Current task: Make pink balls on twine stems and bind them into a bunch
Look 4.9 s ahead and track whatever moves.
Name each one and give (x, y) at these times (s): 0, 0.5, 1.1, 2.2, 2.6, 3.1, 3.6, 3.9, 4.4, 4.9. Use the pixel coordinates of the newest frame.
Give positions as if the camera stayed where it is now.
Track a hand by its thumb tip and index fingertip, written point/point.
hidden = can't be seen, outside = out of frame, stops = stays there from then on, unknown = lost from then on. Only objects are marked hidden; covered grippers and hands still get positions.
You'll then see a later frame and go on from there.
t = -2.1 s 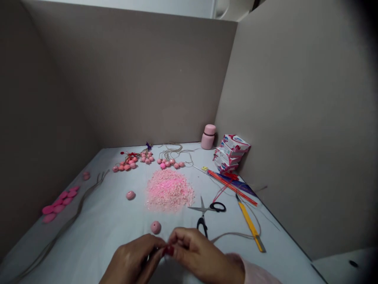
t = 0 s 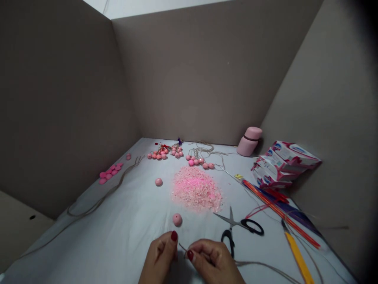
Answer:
short piece of twine: (182, 248) (184, 254) (183, 255) (183, 257) (182, 257) (183, 254) (183, 252) (184, 251) (184, 249) (185, 244)
left hand: (178, 230)/(174, 257) (182, 242)/(176, 260) (184, 239)/(175, 267) (182, 250)/(178, 267) (179, 237)/(172, 267) (182, 244)/(175, 263) (185, 240)/(175, 264) (183, 246)/(175, 264) (170, 227)/(168, 231) (179, 221)/(184, 221)
right hand: (185, 250)/(185, 263) (185, 253)/(183, 265) (186, 256)/(183, 265) (185, 256)/(182, 266) (186, 260)/(181, 269) (185, 255)/(182, 264) (187, 257)/(182, 266) (183, 254)/(181, 264) (187, 249)/(185, 259) (188, 244)/(186, 254)

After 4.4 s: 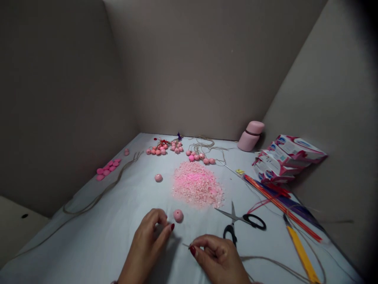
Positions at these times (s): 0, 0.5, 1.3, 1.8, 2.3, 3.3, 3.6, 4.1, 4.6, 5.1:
pink ball with a hole: (178, 215) (181, 216) (184, 227) (189, 231) (190, 237) (196, 238) (195, 240) (194, 237) (189, 235) (183, 238)
short piece of twine: (186, 245) (187, 241) (195, 236) (194, 238) (197, 234) (187, 235) (185, 235) (158, 219) (153, 220) (129, 245)
left hand: (172, 224)/(169, 228) (181, 217)/(186, 217) (185, 228)/(186, 222) (186, 233)/(190, 224) (191, 240)/(191, 230) (192, 237)/(196, 239) (178, 224)/(179, 230) (98, 208)/(99, 206) unknown
right hand: (190, 246)/(187, 255) (191, 241)/(189, 251) (201, 239)/(196, 244) (199, 240)/(194, 246) (198, 237)/(195, 237) (196, 234)/(189, 232) (192, 237)/(189, 237) (193, 225)/(194, 236) (187, 230)/(188, 238) (194, 241)/(187, 229)

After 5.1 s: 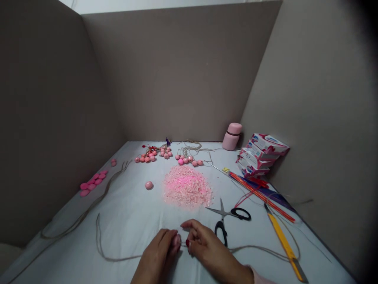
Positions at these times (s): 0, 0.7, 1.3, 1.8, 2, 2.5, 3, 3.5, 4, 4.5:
short piece of twine: (121, 260) (113, 280) (127, 245) (125, 245) (125, 245) (127, 242) (128, 242) (135, 241) (136, 244) (131, 246)
left hand: (178, 240)/(181, 235) (175, 247)/(180, 241) (177, 242)/(179, 245) (180, 248)/(181, 234) (180, 247)/(181, 231) (177, 248)/(184, 230) (179, 238)/(178, 255) (180, 234)/(177, 255) (179, 238)/(180, 240) (178, 234)/(180, 241)
right hand: (187, 242)/(180, 232) (184, 240)/(184, 243) (184, 229)/(190, 239) (183, 232)/(184, 233) (181, 233)/(186, 235) (182, 232)/(186, 241) (180, 240)/(180, 242) (183, 244)/(178, 248) (182, 240)/(181, 244) (182, 231)/(181, 243)

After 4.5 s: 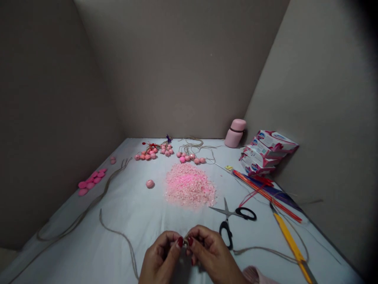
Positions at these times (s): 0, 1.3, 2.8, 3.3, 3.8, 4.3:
short piece of twine: (132, 252) (135, 253) (128, 258) stops
right hand: (187, 235)/(185, 247) (191, 227)/(190, 235) (189, 239)/(187, 247) (191, 241)/(186, 248) (189, 241)/(183, 245) (188, 239)/(182, 244)

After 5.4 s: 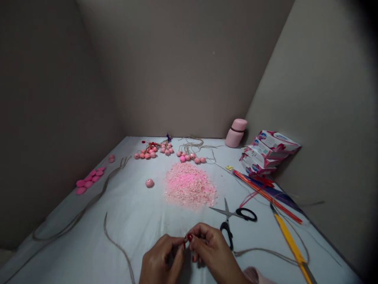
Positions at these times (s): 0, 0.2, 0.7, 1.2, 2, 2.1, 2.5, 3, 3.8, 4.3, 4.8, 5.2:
right hand: (186, 233)/(187, 242) (187, 233)/(189, 242) (181, 240)/(183, 246) (186, 241)/(185, 245) (190, 240)/(186, 247) (189, 240)/(186, 247) (186, 239)/(186, 245) (184, 240)/(183, 245) (185, 242)/(184, 248) (190, 242)/(184, 245) (187, 241)/(184, 249) (190, 243)/(185, 251)

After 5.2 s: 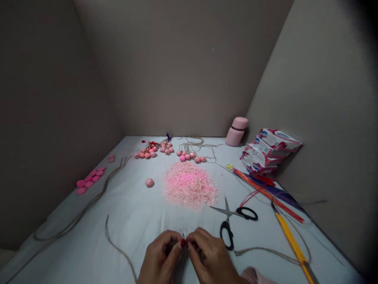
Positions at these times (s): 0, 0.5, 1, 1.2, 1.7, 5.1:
short piece of twine: (130, 261) (130, 260) (130, 261) (130, 261) (129, 263) (211, 154)
left hand: (184, 240)/(184, 248) (184, 239)/(184, 248) (182, 239)/(186, 246) (181, 238)/(184, 237) (175, 235)/(174, 230) (136, 201)/(136, 203)
right hand: (190, 243)/(185, 250) (185, 238)/(184, 248) (183, 240)/(182, 247) (185, 237)/(184, 245) (189, 238)/(187, 242) (212, 154)/(210, 154)

